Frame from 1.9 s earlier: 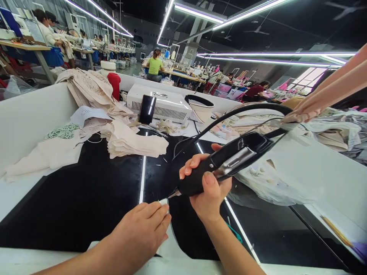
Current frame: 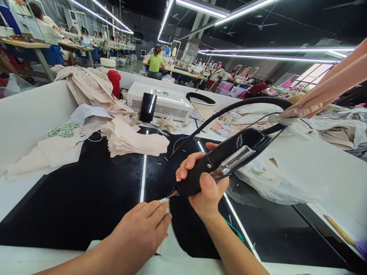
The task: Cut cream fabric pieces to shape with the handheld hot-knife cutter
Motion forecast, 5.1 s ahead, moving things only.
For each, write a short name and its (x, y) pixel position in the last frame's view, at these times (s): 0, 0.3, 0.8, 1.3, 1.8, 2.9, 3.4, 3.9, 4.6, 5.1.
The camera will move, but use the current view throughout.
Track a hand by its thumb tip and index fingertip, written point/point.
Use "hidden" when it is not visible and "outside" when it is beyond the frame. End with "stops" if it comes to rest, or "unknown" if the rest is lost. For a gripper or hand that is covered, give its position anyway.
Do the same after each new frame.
black handheld hot-knife cutter: (222, 162) (221, 161) (224, 164) (218, 163) (215, 166) (266, 194) (253, 191) (251, 190) (256, 193) (266, 200)
cream fabric piece: (170, 241) (170, 241) (170, 240) (167, 241) (167, 240) (139, 196) (136, 193) stops
left hand: (170, 227)/(170, 214) (168, 226)/(170, 214) (170, 228)/(170, 214) (169, 228)/(169, 214) (164, 228)/(167, 214) (166, 232)/(170, 226) (168, 232)/(170, 220) (165, 230)/(169, 220) (165, 230)/(172, 222) (163, 229)/(171, 223)
right hand: (200, 170)/(207, 147) (201, 168)/(208, 148) (199, 171)/(208, 149) (194, 167)/(204, 147) (192, 175)/(199, 153) (238, 204)/(235, 180) (232, 207)/(226, 178) (227, 202)/(224, 180) (235, 211)/(229, 180) (239, 214)/(231, 181)

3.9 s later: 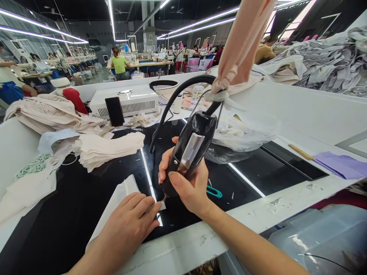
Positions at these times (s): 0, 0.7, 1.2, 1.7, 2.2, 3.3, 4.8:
black handheld hot-knife cutter: (189, 152) (191, 154) (197, 156) (200, 160) (206, 156) (184, 151) (201, 159)
cream fabric piece: (123, 196) (123, 196) (124, 196) (125, 194) (131, 191) stops
right hand: (167, 170)/(176, 153) (170, 175)/(178, 151) (173, 177)/(179, 151) (174, 182)/(181, 153) (182, 179)/(188, 147) (160, 168)/(169, 142) (179, 176)/(185, 147)

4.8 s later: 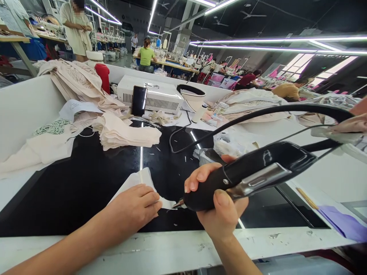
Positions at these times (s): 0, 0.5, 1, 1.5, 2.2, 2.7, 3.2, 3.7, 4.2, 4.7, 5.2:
black handheld hot-knife cutter: (248, 176) (238, 170) (217, 149) (199, 147) (194, 148) (196, 144) (191, 145) (192, 153) (194, 158) (197, 162) (210, 158)
cream fabric piece: (140, 182) (151, 187) (139, 216) (134, 213) (132, 215) (132, 215) (132, 217) (132, 219) (131, 221) (133, 223) (140, 202)
left hand: (159, 210)/(160, 208) (151, 199)/(156, 196) (142, 195)/(143, 204) (144, 196)/(152, 183) (142, 195)/(149, 184) (140, 195)/(149, 185) (141, 196)/(151, 185) (142, 196)/(150, 185) (142, 196)/(156, 177) (140, 193)/(154, 176) (130, 203)/(146, 207)
right hand: (217, 184)/(225, 158) (207, 174)/(219, 153) (192, 154)/(204, 152) (178, 154)/(188, 149) (173, 153)/(184, 148) (175, 149)/(185, 144) (171, 150)/(181, 146) (171, 158)/(181, 153) (169, 165)/(180, 156) (172, 171)/(182, 163) (177, 171)/(194, 162)

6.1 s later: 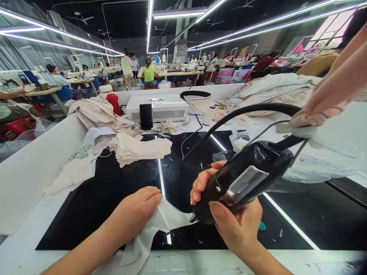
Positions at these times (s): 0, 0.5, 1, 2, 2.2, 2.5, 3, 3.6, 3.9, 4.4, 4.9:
black handheld hot-knife cutter: (242, 181) (234, 170) (188, 149) (193, 152) (192, 155) (190, 156) (205, 158) (194, 161) (202, 165) (233, 171) (248, 181)
cream fabric piece: (156, 228) (158, 227) (156, 225) (157, 226) (157, 227) (155, 228) (158, 226) (160, 225) (160, 226) (168, 220) (156, 205)
left hand: (152, 204)/(162, 199) (149, 205)/(161, 202) (151, 206)/(162, 203) (148, 207)/(161, 204) (150, 208)/(161, 205) (151, 207)/(161, 205) (159, 212)/(166, 212) (152, 213)/(165, 213) (152, 214)/(166, 214) (162, 220)/(171, 217) (168, 228)/(178, 220)
right hand: (210, 197)/(213, 168) (204, 185)/(207, 159) (166, 157)/(175, 148) (169, 160)/(179, 151) (170, 164)/(180, 154) (170, 163)/(178, 154) (180, 166)/(189, 156) (171, 169)/(181, 163) (177, 173)/(187, 163) (204, 180)/(213, 166) (209, 189)/(221, 171)

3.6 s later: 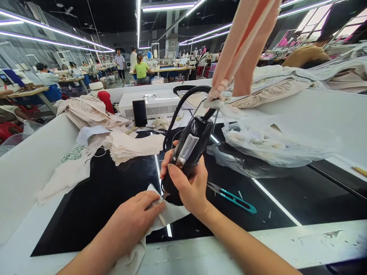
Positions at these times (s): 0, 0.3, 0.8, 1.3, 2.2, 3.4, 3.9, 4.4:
black handheld hot-knife cutter: (188, 154) (196, 157) (225, 160) (239, 169) (212, 161) (216, 142) (247, 133) (247, 133)
cream fabric piece: (159, 218) (159, 220) (167, 213) (154, 200) (155, 200) (167, 211) (155, 190) (138, 136)
left hand: (151, 208)/(164, 206) (151, 209)/(164, 208) (161, 213)/(169, 210) (167, 220)/(176, 213) (164, 220)/(178, 212) (163, 199)/(166, 202) (155, 157)/(156, 157) (129, 123)/(128, 122)
right hand: (165, 163)/(175, 157) (171, 166)/(181, 156) (198, 171)/(206, 157) (203, 179)/(214, 161) (184, 169)/(195, 159) (199, 162)/(208, 145) unknown

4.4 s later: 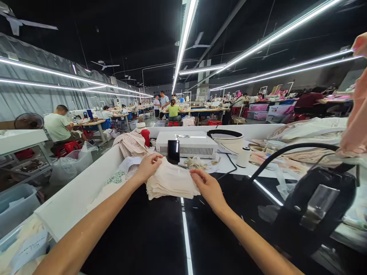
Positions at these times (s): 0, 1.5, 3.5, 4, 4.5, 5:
cream fabric piece: (172, 174) (170, 182) stops
cream fabric piece: (106, 194) (113, 197) (135, 242) (131, 244) (134, 251) (165, 246)
left hand: (164, 160)/(162, 158) (122, 188)/(119, 185) (166, 210)/(160, 219) (162, 211)/(159, 220) (153, 209)/(153, 224) (176, 269)/(170, 252)
right hand: (193, 174)/(188, 174) (170, 206)/(166, 210) unknown

